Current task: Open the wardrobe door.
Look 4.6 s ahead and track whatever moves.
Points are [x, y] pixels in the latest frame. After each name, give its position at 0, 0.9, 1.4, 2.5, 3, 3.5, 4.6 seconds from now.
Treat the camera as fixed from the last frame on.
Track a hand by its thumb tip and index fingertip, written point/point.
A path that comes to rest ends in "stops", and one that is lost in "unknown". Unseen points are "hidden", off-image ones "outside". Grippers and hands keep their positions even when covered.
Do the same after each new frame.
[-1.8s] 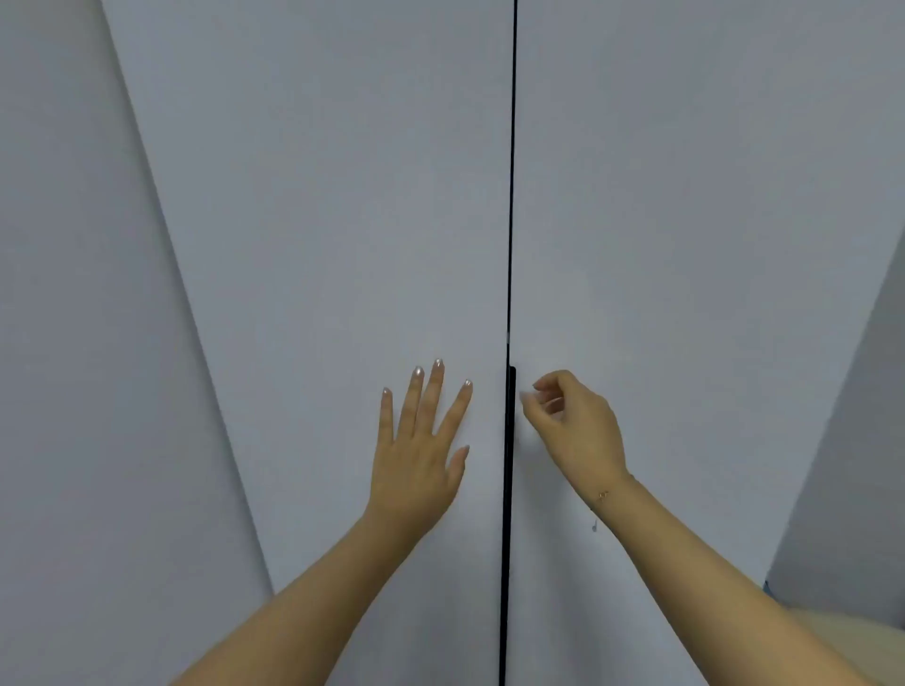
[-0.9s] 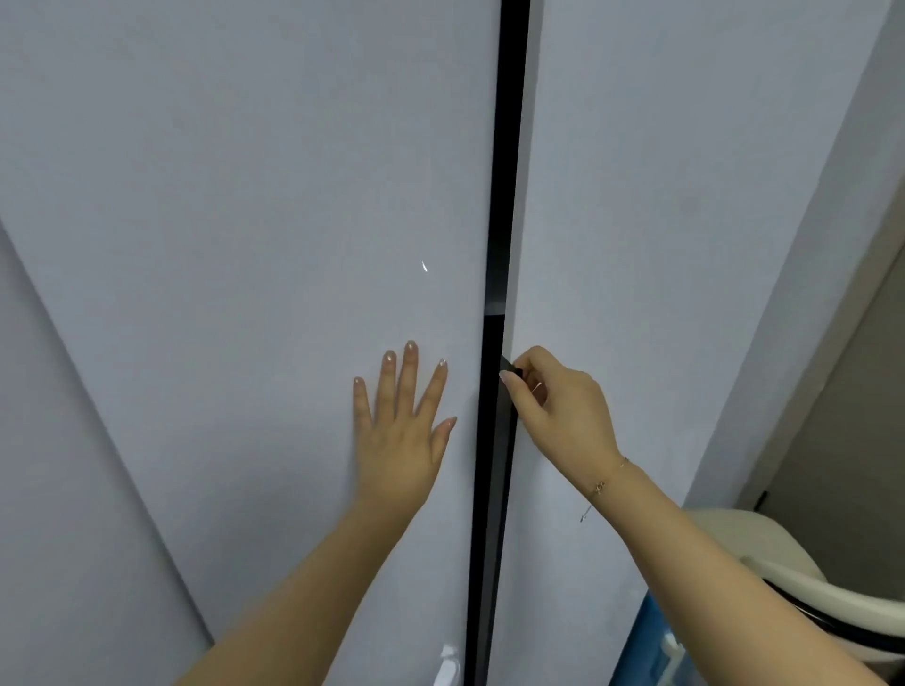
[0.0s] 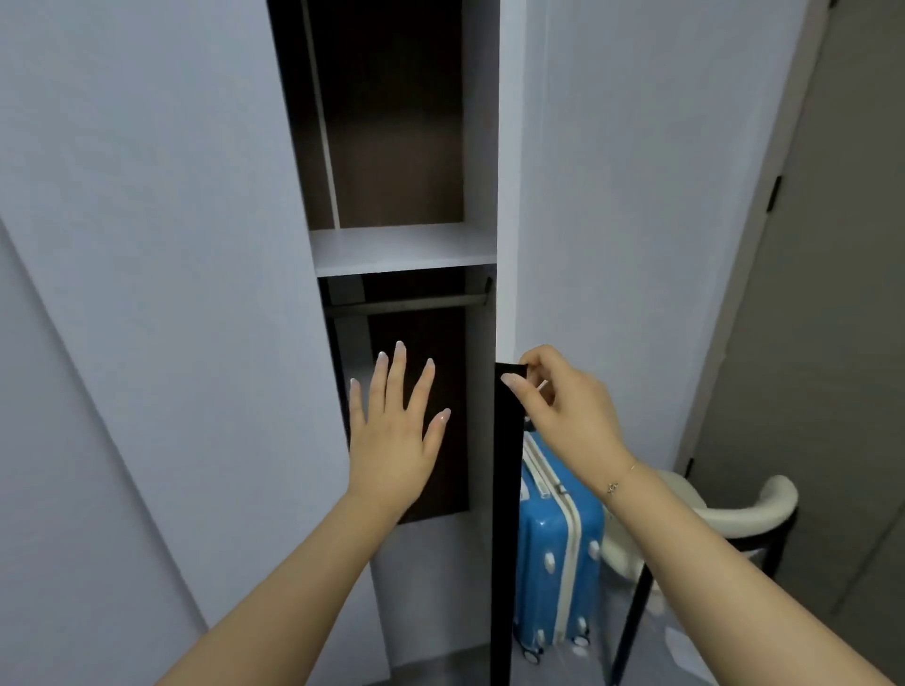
white wardrobe door with black handle: [509, 325] [605, 336] [562, 358] [562, 358] [562, 358] hidden hidden
plain white wardrobe door: [198, 311] [198, 311] [198, 311] [176, 236] [69, 239] outside [38, 475]
left hand: [440, 411]/[424, 361] [472, 404]/[459, 356] [352, 345]/[342, 288] [301, 271]/[276, 207] [173, 314]/[99, 231] outside outside
right hand: [508, 375]/[519, 379] [601, 397]/[660, 337] [405, 344]/[406, 286] [344, 309]/[343, 260] [245, 363]/[241, 298] [111, 408]/[96, 328] [117, 637]/[72, 546]

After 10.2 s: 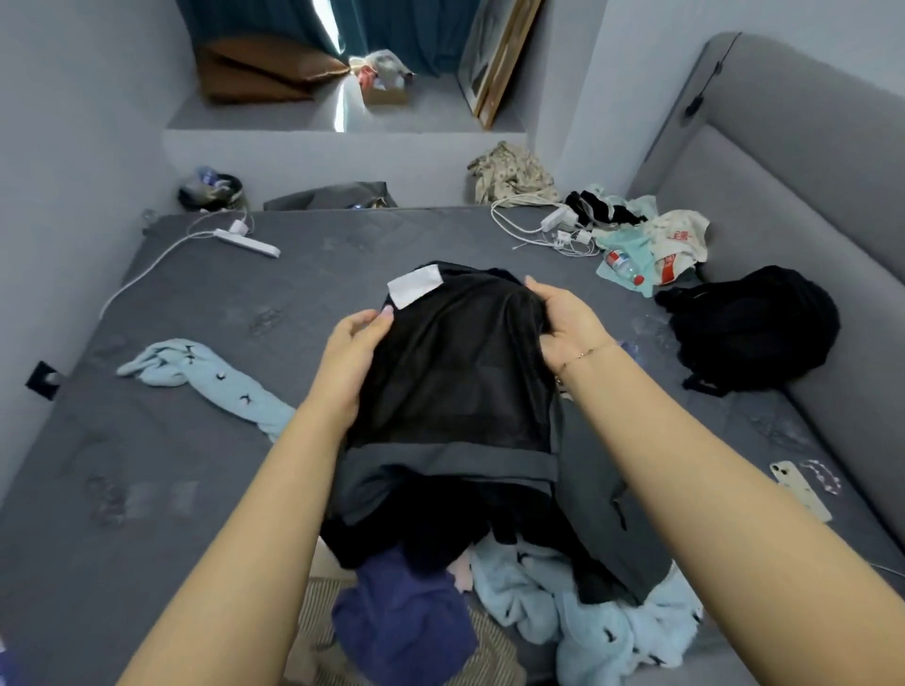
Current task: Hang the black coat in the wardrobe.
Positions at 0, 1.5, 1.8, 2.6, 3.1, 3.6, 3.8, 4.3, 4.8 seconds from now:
black coat: [460, 403] [569, 475] [569, 550] [764, 631] [815, 637] outside outside [621, 631] [520, 566]
left hand: [395, 310]/[388, 315] [455, 511]/[472, 508] [477, 615]/[453, 591] [830, 479]/[826, 495] outside/[873, 451] outside outside [610, 415]/[587, 408] [489, 635]/[447, 577]
right hand: [517, 280]/[494, 286] [671, 434]/[653, 420] [658, 516]/[644, 520] outside outside outside outside outside outside/[562, 671]

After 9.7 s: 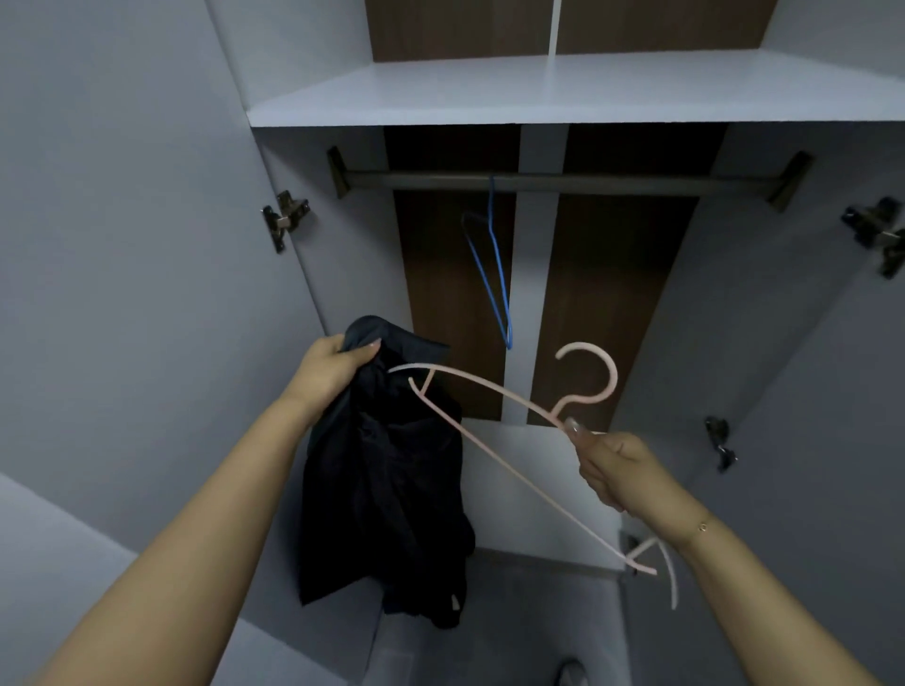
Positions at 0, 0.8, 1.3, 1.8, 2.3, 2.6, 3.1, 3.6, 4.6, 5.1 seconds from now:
black coat: [389, 474] [429, 516] [460, 509] [431, 466] [387, 524] [443, 535] [570, 497] [524, 472] [477, 441] [461, 395]
pink plastic hanger: [537, 438] [501, 434] [426, 340] [417, 260] [319, 334] [377, 411] [529, 397] [505, 329] [385, 355] [454, 219]
left hand: [378, 343]/[382, 356] [441, 368]/[441, 382] [400, 330]/[380, 347] [371, 273]/[343, 315] [278, 347]/[237, 399] [340, 396]/[285, 408] [522, 383]/[507, 387] [488, 328]/[487, 326] [323, 352]/[315, 367] [437, 206]/[395, 209]
right hand: [567, 422]/[611, 469] [508, 401]/[555, 442] [600, 293]/[580, 264] [448, 485]/[453, 461] [471, 386]/[479, 406] [505, 298]/[511, 320] [508, 294]/[506, 324] [587, 451]/[568, 388] [527, 216]/[531, 235] [565, 102]/[548, 108]

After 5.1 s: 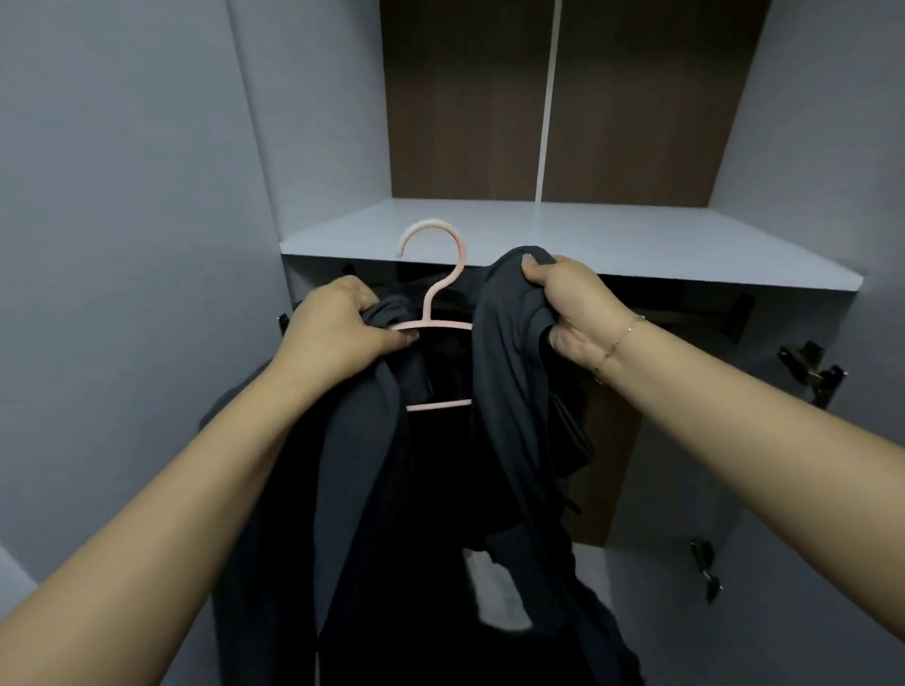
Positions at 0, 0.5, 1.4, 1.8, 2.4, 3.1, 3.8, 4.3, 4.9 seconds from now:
black coat: [424, 495] [504, 296] [539, 266] [531, 276] [537, 293] [538, 310] [523, 320] [527, 313] [527, 311]
pink plastic hanger: [431, 339] [496, 118] [539, 187] hidden hidden hidden hidden hidden hidden
left hand: [416, 330]/[382, 330] [497, 96]/[449, 139] [536, 165]/[515, 186] [529, 160]/[519, 158] [487, 316]/[489, 276] [410, 393]/[445, 403] [403, 352]/[385, 327] [464, 432]/[472, 397] [496, 435]/[504, 409]
right hand: [521, 260]/[509, 262] [572, 55]/[589, 39] [540, 178]/[557, 179] [553, 176]/[579, 184] [561, 320]/[579, 273] [586, 502]/[537, 517] [563, 505]/[519, 495] [548, 485]/[549, 485] [569, 468]/[564, 455]

